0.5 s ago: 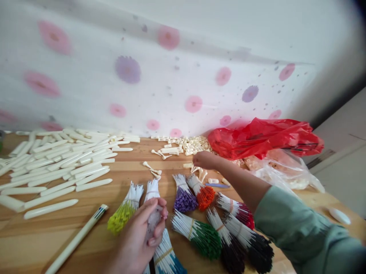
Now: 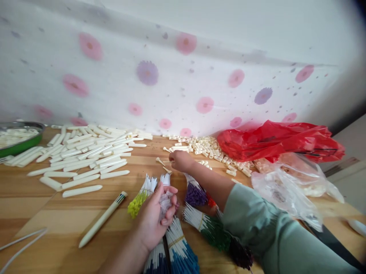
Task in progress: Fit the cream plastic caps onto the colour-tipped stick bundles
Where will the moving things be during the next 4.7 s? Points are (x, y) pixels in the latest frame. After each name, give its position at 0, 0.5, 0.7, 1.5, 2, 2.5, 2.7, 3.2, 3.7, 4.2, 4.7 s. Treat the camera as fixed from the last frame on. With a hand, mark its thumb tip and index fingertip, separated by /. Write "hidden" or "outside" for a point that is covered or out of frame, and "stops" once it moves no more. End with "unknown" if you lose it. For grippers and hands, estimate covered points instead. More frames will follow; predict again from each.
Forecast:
bunch of small clear plastic parts: (165, 203) (174, 210) (173, 211) (179, 228) (180, 229) (180, 228) (181, 229) (180, 227) (181, 229) (179, 229) hidden
cream plastic stem with cap: (168, 170) (175, 185) (177, 189) (188, 204) (190, 208) (188, 205) (189, 207) (188, 205) (189, 207) (188, 204) (192, 208)
left hand: (165, 181)/(175, 190) (175, 188)/(184, 199) (175, 188)/(180, 201) (190, 205)/(187, 224) (193, 207)/(187, 225) (192, 205)/(187, 224) (192, 206)/(187, 224) (192, 205)/(187, 223) (193, 207)/(187, 225) (192, 205)/(186, 224) (195, 213)/(182, 231)
right hand: (174, 163)/(171, 162) (180, 191)/(174, 183) (181, 200)/(177, 199) (197, 206)/(199, 203) (198, 204)/(205, 215) (196, 202)/(198, 208) (196, 199)/(203, 210) (194, 200)/(198, 210) (195, 198)/(201, 212) (195, 203)/(197, 209) (198, 207)/(203, 214)

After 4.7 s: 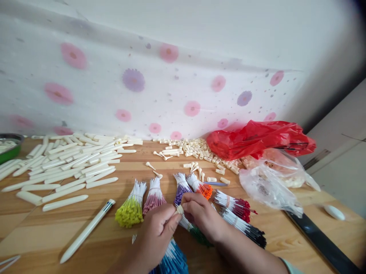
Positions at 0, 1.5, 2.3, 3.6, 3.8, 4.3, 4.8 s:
bunch of small clear plastic parts: hidden (152, 210) (156, 216) (163, 226) (163, 226) (164, 229) (166, 230)
cream plastic stem with cap: hidden (159, 174) (162, 194) (175, 203) (175, 202) (176, 204) (177, 206)
left hand: (181, 214)/(168, 232) (154, 186)/(162, 200) (160, 190)/(166, 205) (173, 201)/(173, 218) (172, 201)/(171, 219) (173, 203)/(174, 221) (173, 205)/(174, 222)
right hand: (184, 208)/(189, 213) (166, 172)/(165, 168) (175, 198)/(173, 199) (179, 198)/(183, 208) (180, 200)/(181, 207) (179, 201)/(182, 208) (180, 199)/(185, 211)

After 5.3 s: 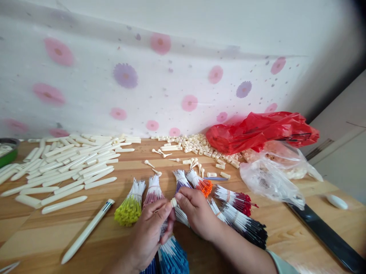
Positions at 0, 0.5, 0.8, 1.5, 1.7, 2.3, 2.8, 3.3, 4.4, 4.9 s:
bunch of small clear plastic parts: (164, 228) (151, 210) (149, 208) (154, 210) (155, 212) (153, 215) (157, 222) hidden hidden hidden
cream plastic stem with cap: (166, 155) (166, 155) (166, 155) (158, 185) (161, 184) (165, 190) (169, 196) (170, 195) (176, 199) (175, 197)
left hand: (173, 203)/(173, 220) (156, 188)/(158, 199) (151, 187)/(159, 194) (151, 185)/(162, 195) (155, 187)/(163, 196) (159, 192)/(158, 201) (165, 200)/(165, 213) (167, 196)/(167, 211) (171, 200)/(170, 215) (170, 199)/(169, 215)
right hand: (175, 196)/(183, 209) (192, 159)/(195, 162) (178, 158)/(179, 155) (152, 192)/(151, 186) (158, 193)/(156, 183) (160, 201)/(148, 204) (172, 195)/(168, 200) (172, 194)/(173, 198) (175, 194)/(183, 204) (175, 194)/(181, 204)

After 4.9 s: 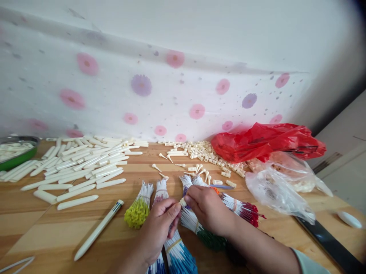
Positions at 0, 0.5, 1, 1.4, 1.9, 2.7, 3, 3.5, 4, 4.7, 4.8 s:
bunch of small clear plastic parts: hidden hidden hidden (159, 207) (158, 208) (167, 218) (168, 223) (171, 228) (169, 228) (167, 227) (165, 227)
cream plastic stem with cap: (183, 202) (183, 202) (178, 193) hidden hidden hidden hidden hidden hidden hidden hidden
cream plastic stem with cap: (170, 158) (170, 158) (170, 158) (170, 158) (170, 158) (169, 188) (168, 188) (178, 196) (180, 196) (178, 198) (176, 198)
left hand: (182, 202)/(179, 218) (181, 201)/(180, 216) (175, 195)/(174, 209) (162, 192)/(166, 195) (156, 187)/(166, 192) (166, 190)/(168, 205) (170, 192)/(172, 205) (180, 202)/(179, 219) (177, 198)/(178, 215) (175, 200)/(175, 219) (174, 201)/(174, 222)
right hand: (186, 197)/(192, 207) (186, 200)/(190, 207) (179, 184)/(187, 193) (181, 164)/(183, 162) (166, 160)/(164, 154) (171, 206)/(166, 205) (173, 212)/(174, 212) (185, 191)/(183, 192) (185, 192)/(186, 194) (185, 194)/(186, 196) (190, 191)/(190, 193)

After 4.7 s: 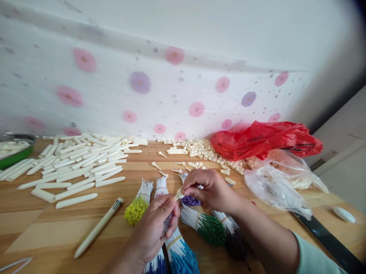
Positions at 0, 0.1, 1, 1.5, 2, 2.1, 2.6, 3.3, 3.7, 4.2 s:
right hand: (185, 191)/(186, 192) (191, 188)/(190, 190) (183, 189)/(188, 193) (194, 189)/(191, 190) (188, 194)/(188, 197) (188, 192)/(189, 197) (186, 192)/(188, 194) (187, 191)/(190, 197) (186, 188)/(193, 197) (187, 190)/(190, 197)

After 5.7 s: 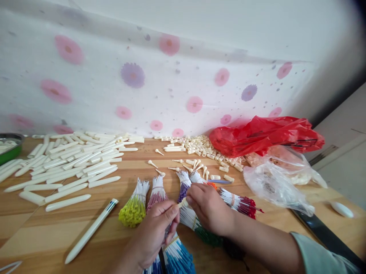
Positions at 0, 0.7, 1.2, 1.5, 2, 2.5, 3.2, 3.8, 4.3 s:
bunch of small clear plastic parts: (168, 230) (155, 208) (156, 209) (161, 212) (159, 214) (165, 224) (166, 227) stops
cream plastic stem with cap: (161, 173) (160, 173) (157, 180) (160, 184) (166, 190) (176, 198) (178, 200) stops
left hand: (180, 204)/(177, 222) (154, 187)/(164, 192) (154, 185)/(167, 194) (161, 188)/(169, 198) (164, 191)/(167, 202) (175, 199)/(174, 214) (176, 201)/(176, 217) (178, 202)/(178, 218) (179, 202)/(178, 219)
right hand: (187, 198)/(190, 207) (169, 170)/(166, 170) (169, 181)/(161, 179) (168, 197)/(160, 200) (176, 185)/(171, 186) (179, 197)/(180, 201) (182, 197)/(184, 204) stops

